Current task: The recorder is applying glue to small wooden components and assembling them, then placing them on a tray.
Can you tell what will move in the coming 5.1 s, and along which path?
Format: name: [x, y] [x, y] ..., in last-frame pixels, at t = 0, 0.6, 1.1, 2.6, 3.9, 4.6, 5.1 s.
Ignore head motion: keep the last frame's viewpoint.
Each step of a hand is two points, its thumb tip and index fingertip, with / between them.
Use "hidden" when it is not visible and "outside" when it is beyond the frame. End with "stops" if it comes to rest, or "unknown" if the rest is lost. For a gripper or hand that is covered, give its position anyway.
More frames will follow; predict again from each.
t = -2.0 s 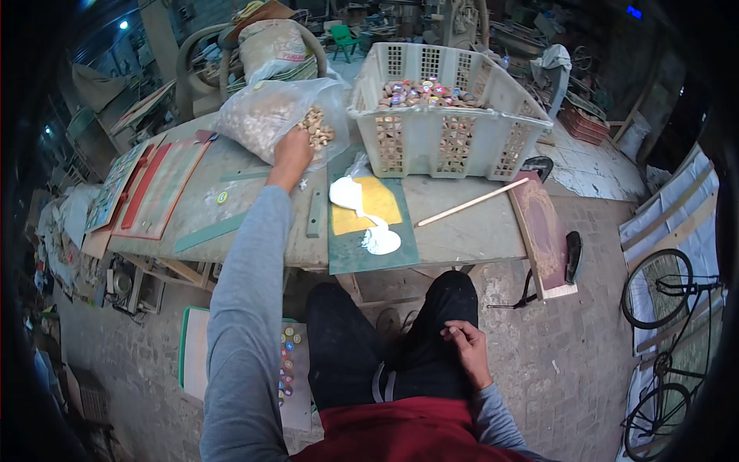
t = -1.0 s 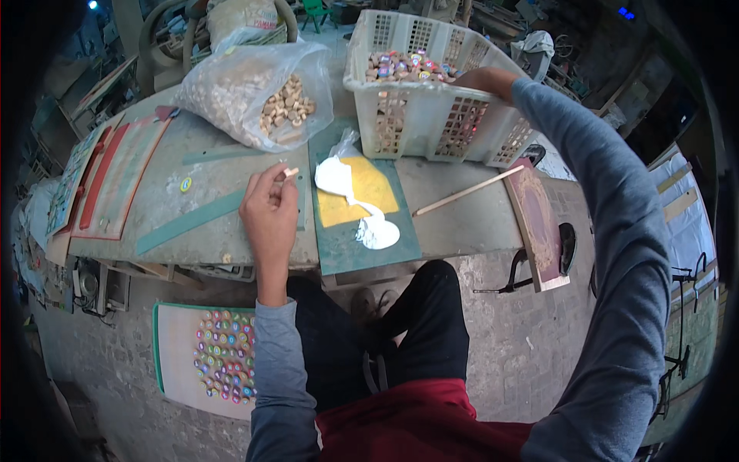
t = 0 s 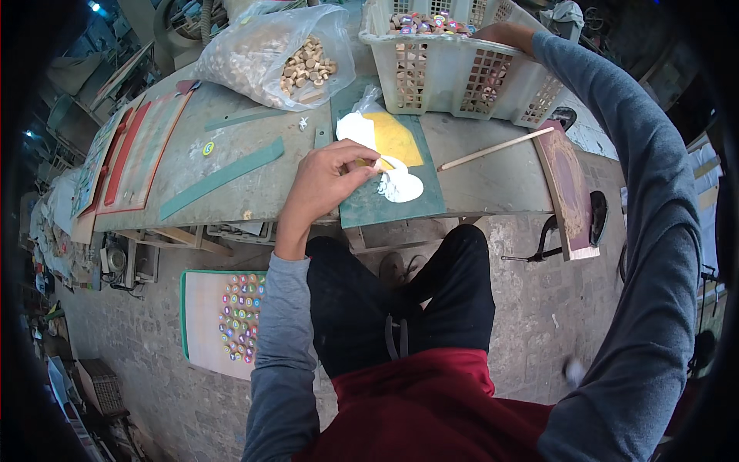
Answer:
small pale wooden peg knob: [380, 165] [376, 167] [357, 138] [353, 145] [351, 147] stops
left hand: [370, 172]/[374, 158] [369, 176]/[371, 163] [349, 145]/[354, 128] [348, 154]/[349, 141] [348, 155]/[349, 139] [340, 154]/[341, 140] [342, 155]/[345, 142]
right hand: [460, 46]/[460, 52] [451, 49]/[449, 43] outside [573, 193]/[570, 182] [566, 158]/[562, 152] [569, 205]/[567, 198] [570, 203]/[568, 194]

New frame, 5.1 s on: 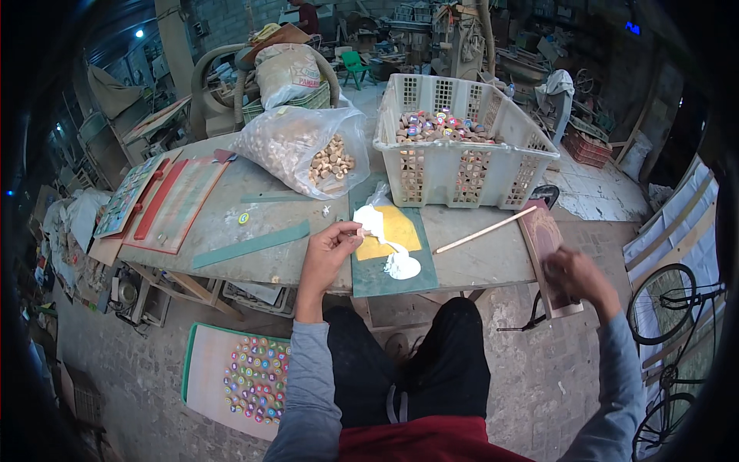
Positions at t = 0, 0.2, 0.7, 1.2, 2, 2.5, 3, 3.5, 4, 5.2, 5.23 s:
small pale wooden peg knob: [363, 232] [366, 232] [367, 230] [355, 229] [449, 310] [450, 312] [449, 318] [447, 319] [441, 320] [313, 355] [297, 357]
round wooden letter disc: hidden hidden hidden hidden [476, 307] [466, 310] [462, 315] [459, 318] [452, 317] [304, 350] [289, 354]
left hand: [358, 239]/[361, 228] [360, 237]/[363, 227] [363, 235]/[364, 224] [351, 233]/[353, 221] [443, 320]/[442, 300] [442, 322]/[441, 303] [439, 327]/[445, 308] [439, 327]/[445, 310] [431, 330]/[437, 308] [304, 355]/[306, 338] [287, 361]/[287, 345]
right hand: [553, 270]/[552, 262] [551, 256]/[551, 251] [554, 267]/[552, 262] [568, 284]/[563, 274] [491, 315]/[474, 291] [481, 318]/[463, 296] [472, 325]/[462, 299] [462, 330]/[460, 301] [453, 331]/[453, 301] [462, 309]/[456, 304] [457, 312]/[451, 308]

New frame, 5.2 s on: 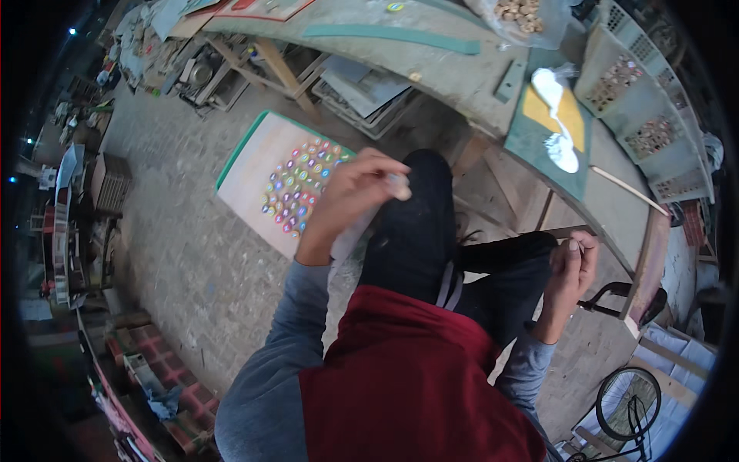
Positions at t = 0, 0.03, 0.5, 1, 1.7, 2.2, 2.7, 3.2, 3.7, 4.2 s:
small pale wooden peg knob: [403, 193] [378, 187] hidden hidden hidden hidden hidden hidden hidden hidden
round wooden letter disc: [396, 182] [371, 179] [304, 221] [277, 239] hidden hidden hidden hidden hidden hidden
left hand: [393, 189]/[406, 168] [363, 186]/[374, 168] [259, 230]/[257, 232] [279, 237]/[275, 240] [246, 178]/[252, 171] [518, 23]/[518, 18] [513, 30]/[512, 28] [497, 73]/[496, 56] [497, 74]/[494, 73] [495, 82]/[495, 74]
right hand: [574, 242]/[570, 233] [565, 242]/[562, 232] [541, 253]/[538, 248] [547, 258]/[543, 254] [537, 257]/[532, 252] [532, 255]/[529, 252] [531, 256]/[527, 253] [595, 268]/[597, 258] [649, 107]/[645, 95] [633, 101]/[627, 97]

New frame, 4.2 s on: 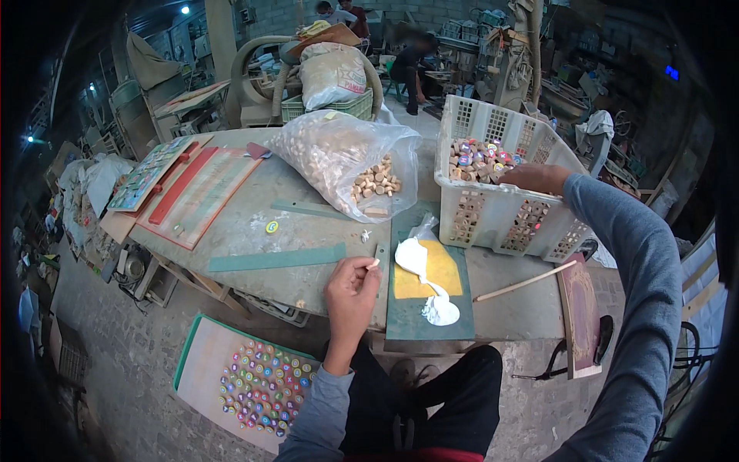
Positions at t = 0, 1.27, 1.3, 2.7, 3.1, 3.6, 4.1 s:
small pale wooden peg knob: [373, 264] [361, 254] [362, 255] [371, 263] stops
left hand: [372, 269]/[370, 262] [360, 259]/[361, 252] [361, 259]/[362, 252] [367, 269]/[367, 256] [363, 269]/[363, 256] [365, 269]/[365, 255] [369, 270]/[367, 255]
right hand: [508, 191]/[502, 189] [589, 303]/[586, 295] [588, 310]/[585, 301] [582, 338]/[581, 328] [582, 321]/[581, 315] [581, 314]/[581, 310] [582, 302]/[582, 298]

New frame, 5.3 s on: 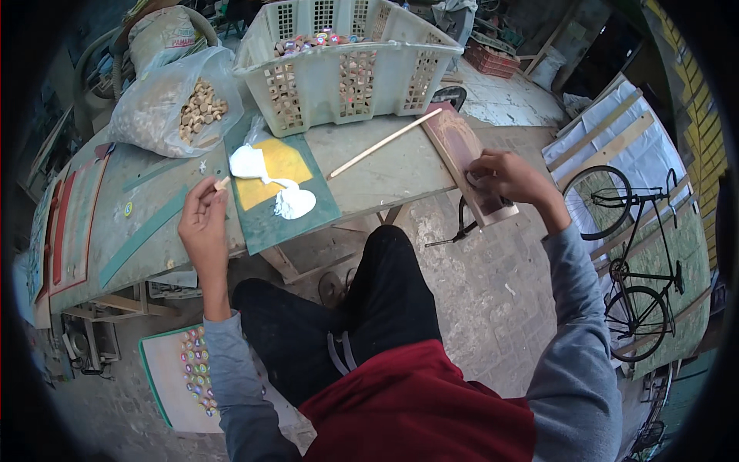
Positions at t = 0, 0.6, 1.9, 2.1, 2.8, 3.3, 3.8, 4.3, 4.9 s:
small pale wooden peg knob: [222, 185] [253, 199] [252, 203] [257, 217] [321, 244] [326, 250] [324, 255] [323, 254] [307, 280]
round wooden letter disc: [475, 178] [382, 149] [377, 155] [383, 153] [342, 233] [341, 238] [341, 245] [336, 246] [314, 277]
left hand: [221, 195]/[215, 181] [250, 208]/[247, 194] [252, 214]/[248, 199] [247, 230]/[247, 210] [311, 258]/[306, 236] [321, 263]/[314, 241] [320, 268]/[313, 246] [319, 268]/[315, 246] [314, 292]/[300, 250]
right hand: [480, 173]/[474, 167] [385, 156]/[383, 140] [378, 165]/[377, 147] [384, 166]/[384, 145] [360, 239]/[333, 214] [360, 242]/[333, 221] [353, 256]/[334, 227] [344, 263]/[329, 227] [329, 286]/[312, 234]

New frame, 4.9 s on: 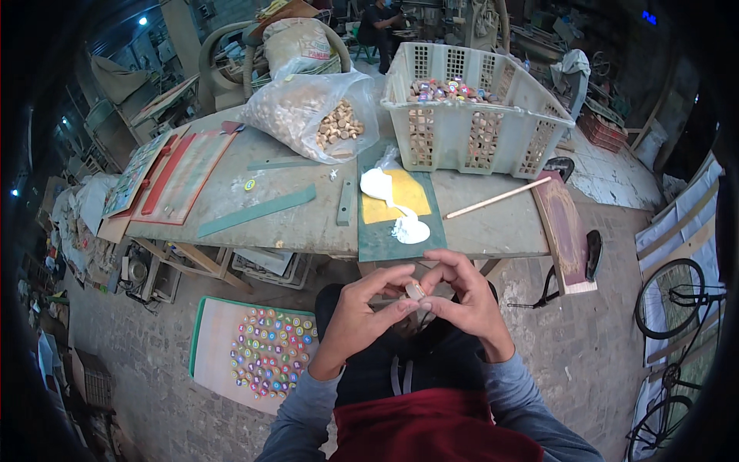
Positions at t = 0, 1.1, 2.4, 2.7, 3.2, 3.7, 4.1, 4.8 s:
round wooden letter disc: [415, 291] [274, 404] hidden hidden hidden hidden hidden hidden
small pale wooden peg knob: hidden hidden hidden hidden hidden [335, 119] [340, 154] [366, 196]
left hand: [408, 304]/[409, 266] [272, 403]/[272, 403] [229, 333]/[222, 324] [299, 177]/[300, 170] [332, 139]/[332, 136] [335, 128]/[339, 121] [341, 171]/[336, 147] [364, 208]/[361, 190]
right hand: [424, 302]/[425, 254] [485, 296]/[482, 294] [480, 298]/[476, 296] [478, 300]/[474, 299] [480, 298]/[474, 298] [480, 297]/[475, 298] [480, 296]/[474, 297] [539, 154]/[529, 145]

